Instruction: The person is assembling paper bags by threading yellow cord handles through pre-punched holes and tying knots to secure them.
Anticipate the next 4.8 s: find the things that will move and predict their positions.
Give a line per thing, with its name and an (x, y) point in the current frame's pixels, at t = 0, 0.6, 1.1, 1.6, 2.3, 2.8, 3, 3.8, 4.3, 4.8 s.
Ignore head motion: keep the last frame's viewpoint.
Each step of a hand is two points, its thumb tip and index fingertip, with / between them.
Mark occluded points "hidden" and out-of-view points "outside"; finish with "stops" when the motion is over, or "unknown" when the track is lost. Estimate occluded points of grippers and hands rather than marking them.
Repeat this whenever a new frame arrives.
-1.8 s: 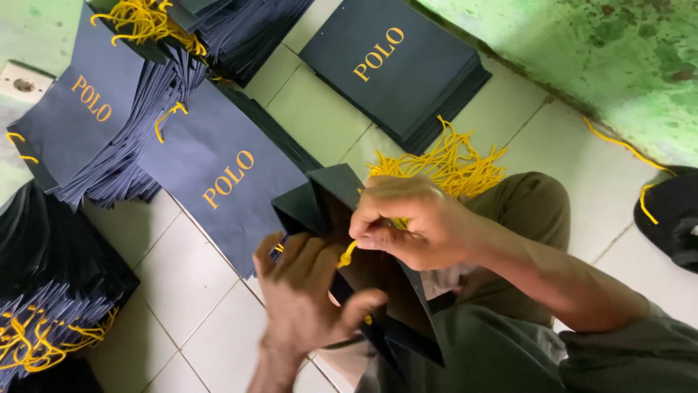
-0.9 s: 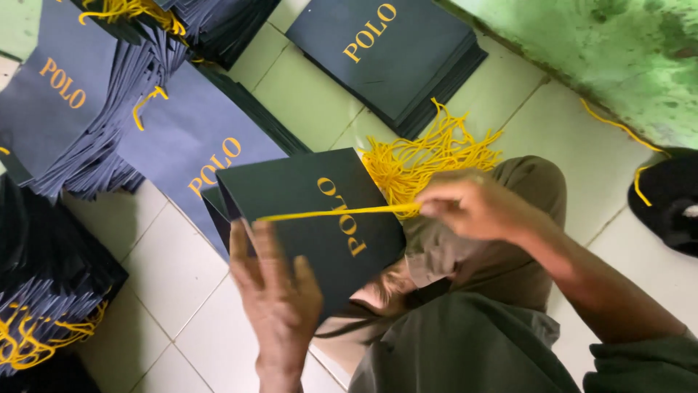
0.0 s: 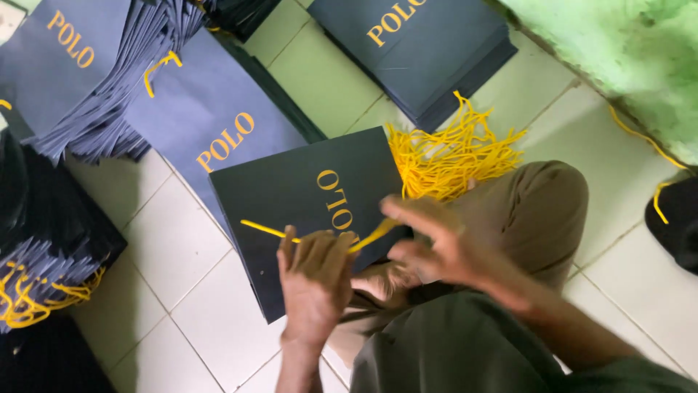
navy POLO paper bag: (311, 207) (310, 219) (318, 222) (328, 220) (330, 220) (329, 223) (332, 222) (333, 219) (340, 216) (345, 217)
yellow cord handle: (327, 246) (341, 243) (353, 216) (364, 211) (369, 210) (369, 214) (371, 213) (376, 211) stops
left hand: (353, 253)/(351, 235) (276, 283)/(261, 274) (330, 290)/(308, 259) (389, 299)/(372, 285) (376, 299)/(371, 291) (359, 308)/(356, 296) (363, 313)/(359, 295) (379, 320)/(373, 291) (377, 314)/(373, 282) (373, 304)/(384, 294)
right hand: (394, 251)/(390, 207) (455, 270)/(437, 275) (387, 288)/(360, 264) (377, 284)/(367, 267) (384, 298)/(372, 294) (385, 289)/(384, 288) (379, 290)/(380, 289) (377, 289)/(381, 285) (390, 277)/(390, 277) (391, 277)/(399, 274)

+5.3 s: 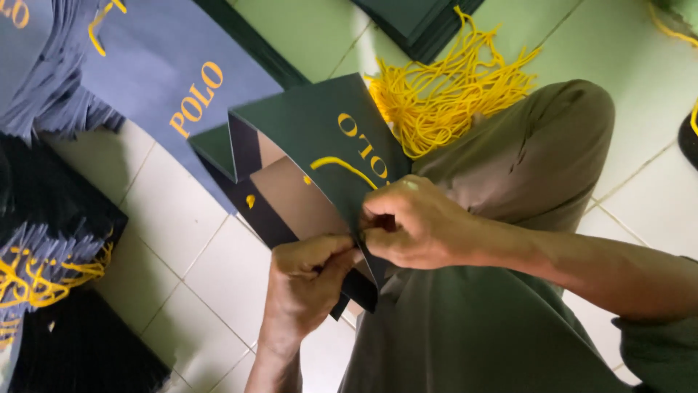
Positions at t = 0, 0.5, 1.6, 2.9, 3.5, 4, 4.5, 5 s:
navy POLO paper bag: (311, 180) (311, 179) (314, 178) (320, 157) (314, 160) (317, 173) (315, 177) (323, 159)
yellow cord handle: (349, 167) (356, 162) (366, 155) (377, 135) (369, 136) (350, 149) (355, 144) (367, 127)
left hand: (356, 255)/(359, 253) (370, 246)/(375, 243) (368, 230)/(369, 226) (372, 240)/(358, 231) (354, 221)/(349, 216) (373, 231)/(363, 227) (347, 231)/(340, 231) (389, 259)/(352, 220)
right hand: (371, 239)/(377, 237) (379, 232)/(381, 222) (386, 240)/(378, 225) (378, 226)/(370, 223) (377, 219)/(358, 214) (373, 231)/(372, 233) (367, 238)/(361, 231) (394, 226)/(371, 236)

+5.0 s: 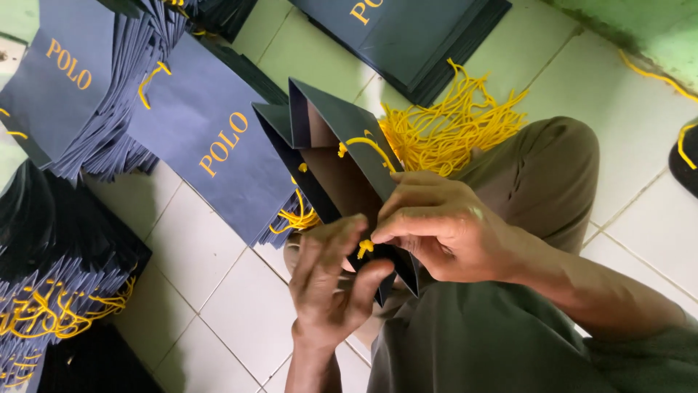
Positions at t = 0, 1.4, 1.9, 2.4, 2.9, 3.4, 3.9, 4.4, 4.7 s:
navy POLO paper bag: (338, 175) (330, 201) (319, 232) (254, 266) (135, 303) (8, 344) outside (175, 261) (191, 214)
yellow cord handle: (376, 147) (367, 179) (429, 89) (357, 97) (303, 97) (221, 97) (208, 153) (191, 268) (124, 178)
left hand: (394, 265)/(362, 227) (389, 264)/(318, 211) (358, 283)/(299, 220) (251, 241)/(234, 201) (118, 268)/outside (234, 299)/(202, 283) (164, 334)/(147, 324) (114, 272)/(121, 267) (78, 181)/(86, 186)
right hand: (399, 234)/(379, 240) (381, 186)/(378, 150) (426, 101)/(426, 45) (315, 158)/(273, 70) unknown

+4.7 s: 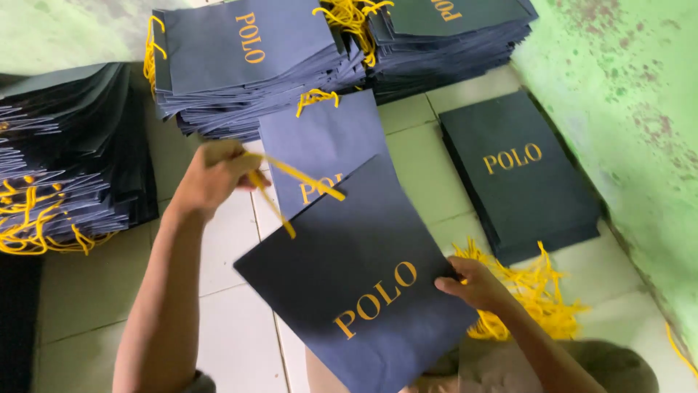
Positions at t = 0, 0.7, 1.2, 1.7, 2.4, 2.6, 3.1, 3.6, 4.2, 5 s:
navy POLO paper bag: (365, 278) (346, 164) (332, 164) (357, 162) stops
yellow cord handle: (258, 164) (338, 65) (317, 76) (335, 78) stops
navy POLO paper bag: (517, 166) (517, 166) (517, 166) (517, 166) (518, 158) (521, 158) (427, 227) (383, 206) (457, 278) (398, 282)
left hand: (257, 158)/(256, 165) (289, 159)/(273, 144) (309, 246)/(285, 231) (370, 288)/(357, 256) (413, 297)/(414, 291) (415, 298)/(413, 293) (470, 227)/(441, 190) (430, 282)/(428, 297) (463, 371)/(467, 361) (410, 343)/(413, 319)
right hand: (438, 283)/(442, 282) (395, 184)/(402, 171) (385, 187)/(396, 164) (443, 190)/(456, 171) (495, 230)/(515, 211) (506, 229)/(514, 219) (454, 358)/(456, 331) (454, 334)/(448, 310) (534, 326)/(517, 278) outside/(467, 387)

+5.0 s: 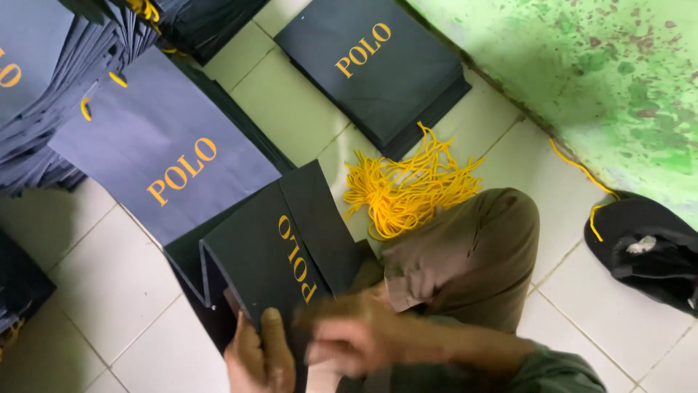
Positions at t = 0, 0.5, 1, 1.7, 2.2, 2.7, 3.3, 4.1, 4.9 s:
navy POLO paper bag: (267, 262) (271, 277) (284, 280) (312, 272) (317, 266) (335, 270) (335, 268) (336, 267) (322, 288)
yellow cord handle: hidden (376, 226) (423, 217) (344, 325) (368, 281) (361, 319) (399, 297) (403, 268) (411, 276)
left hand: (270, 321)/(270, 296) (280, 333)/(261, 308) (304, 329)/(281, 302) (346, 332)/(343, 321) (341, 324)/(305, 299) (363, 346)/(356, 315) (374, 347)/(360, 312) (374, 349)/(360, 308) (367, 330)/(362, 315)
right hand: (319, 343)/(323, 335) (386, 237)/(389, 234) (428, 208)/(427, 201) (359, 341)/(354, 316) (371, 297)/(368, 286) (369, 318)/(366, 313) (371, 321)/(378, 320) (377, 312)/(386, 318) (382, 314)/(382, 322)

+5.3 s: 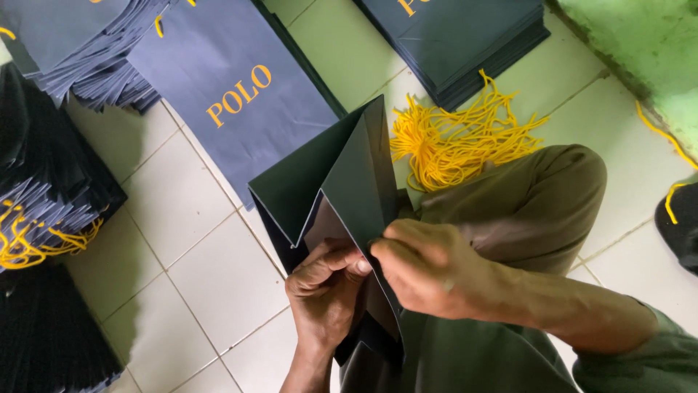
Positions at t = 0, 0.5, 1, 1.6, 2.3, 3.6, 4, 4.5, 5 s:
navy POLO paper bag: (333, 224) (336, 220) (345, 225) (355, 239) (343, 241) (345, 240) (349, 240) (345, 242) (345, 236)
yellow cord handle: (414, 212) (408, 212) (359, 242) (364, 242) (340, 219) (344, 222) (338, 224) (343, 241) (343, 249)
left hand: (372, 264)/(369, 253) (371, 262)/(369, 251) (350, 257)/(351, 254) (354, 269)/(353, 265) (347, 237)/(343, 228) (341, 232)/(331, 228) (334, 223)/(330, 220) (343, 239)/(338, 233) (346, 253)/(338, 248)
right hand: (385, 251)/(382, 261) (377, 249)/(368, 248) (386, 244)/(383, 227) (375, 230)/(352, 222) (362, 232)/(347, 228) (349, 226)/(349, 220) (347, 224)/(345, 226) (346, 244)/(352, 238) (345, 251)/(354, 250)

